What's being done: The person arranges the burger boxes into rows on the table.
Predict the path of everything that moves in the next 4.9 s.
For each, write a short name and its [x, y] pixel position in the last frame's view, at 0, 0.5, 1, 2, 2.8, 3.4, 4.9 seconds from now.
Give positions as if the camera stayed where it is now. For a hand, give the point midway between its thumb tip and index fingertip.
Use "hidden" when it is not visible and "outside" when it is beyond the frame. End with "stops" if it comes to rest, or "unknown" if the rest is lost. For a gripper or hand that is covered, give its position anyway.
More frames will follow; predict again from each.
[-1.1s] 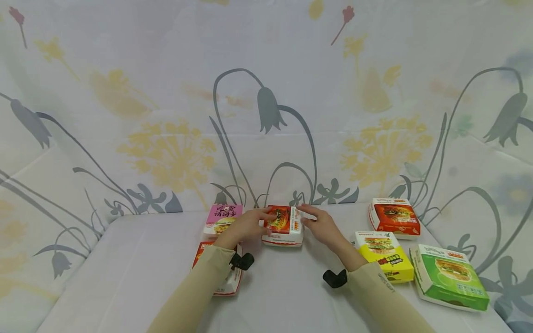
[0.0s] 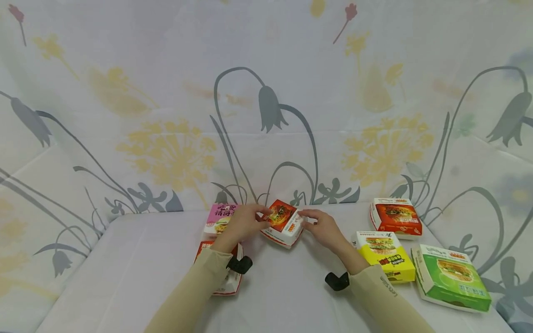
right hand: [302, 217] [303, 220] [300, 220] [298, 223] [301, 222] [321, 219] [383, 240]

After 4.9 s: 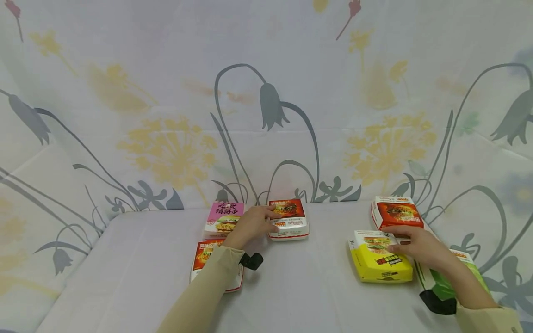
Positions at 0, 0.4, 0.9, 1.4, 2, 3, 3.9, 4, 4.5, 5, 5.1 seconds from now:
yellow burger box: [381, 256] [369, 259] [344, 264] [316, 269] [300, 270] [299, 269] [296, 271] stops
left hand: [283, 223] [282, 223] [283, 223] [284, 222] [284, 218] [278, 234] [280, 260] [281, 260] [287, 262] stops
right hand: [384, 239] [373, 243] [348, 246] [322, 250] [306, 251] [305, 251] [306, 251] [307, 251] [306, 256] [309, 254] [309, 251]

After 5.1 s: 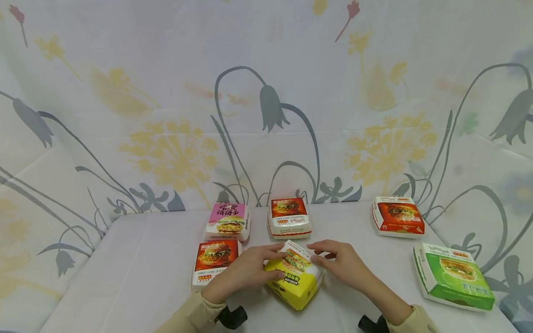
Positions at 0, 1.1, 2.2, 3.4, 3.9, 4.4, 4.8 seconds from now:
left hand: [290, 263] [286, 262] [281, 264] [275, 263] [275, 261] [282, 262] [286, 266]
right hand: [310, 252] [301, 251] [304, 250] [304, 258] [304, 265] [302, 268] [302, 272]

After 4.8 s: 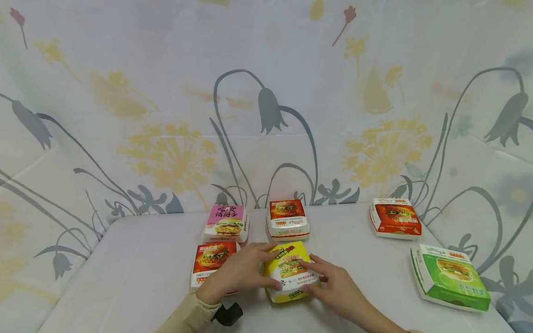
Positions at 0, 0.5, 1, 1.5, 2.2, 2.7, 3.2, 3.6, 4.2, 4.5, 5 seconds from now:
red and white burger box: [395, 218] [395, 218] [395, 218] [395, 218] [395, 218] [395, 218] [395, 218] [394, 219] [378, 220] [361, 220] [346, 220]
right hand: [300, 273] [301, 271] [301, 272] [313, 262] [360, 216] [388, 199] [404, 208] [403, 211] [386, 214] [369, 214] [354, 213]

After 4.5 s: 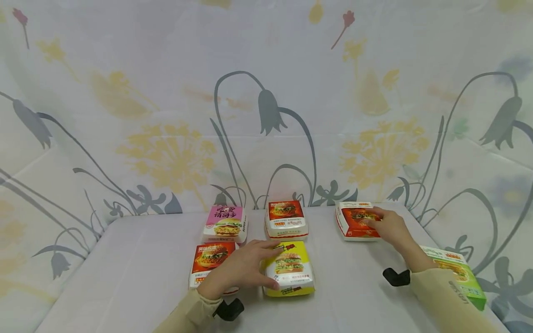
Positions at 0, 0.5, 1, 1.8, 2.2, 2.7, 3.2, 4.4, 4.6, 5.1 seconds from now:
red and white burger box: [359, 221] [344, 220] [342, 219] [341, 219] [338, 220] [340, 221] stops
left hand: [285, 267] [287, 261] [308, 223] [336, 217] [334, 216] [336, 216] [337, 223] [334, 215] [333, 214] [331, 211]
right hand: [367, 215] [352, 214] [350, 213] [349, 213] [357, 212] [355, 214] [357, 216] [357, 217] [360, 219] [361, 222]

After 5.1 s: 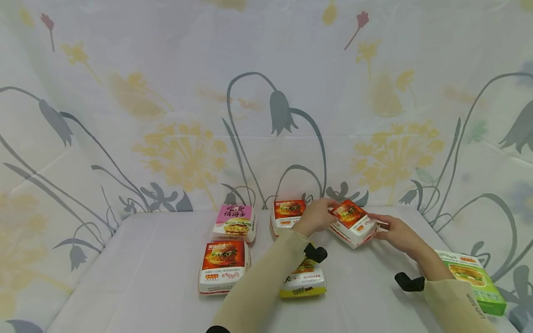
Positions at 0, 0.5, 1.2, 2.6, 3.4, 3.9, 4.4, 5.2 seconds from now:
green burger box: [466, 282] [466, 282] [466, 282] [466, 282] [466, 282] hidden hidden [397, 276]
left hand: [340, 212] [344, 226] stops
right hand: [371, 225] [369, 225] [363, 224] [369, 222] [448, 229] unknown

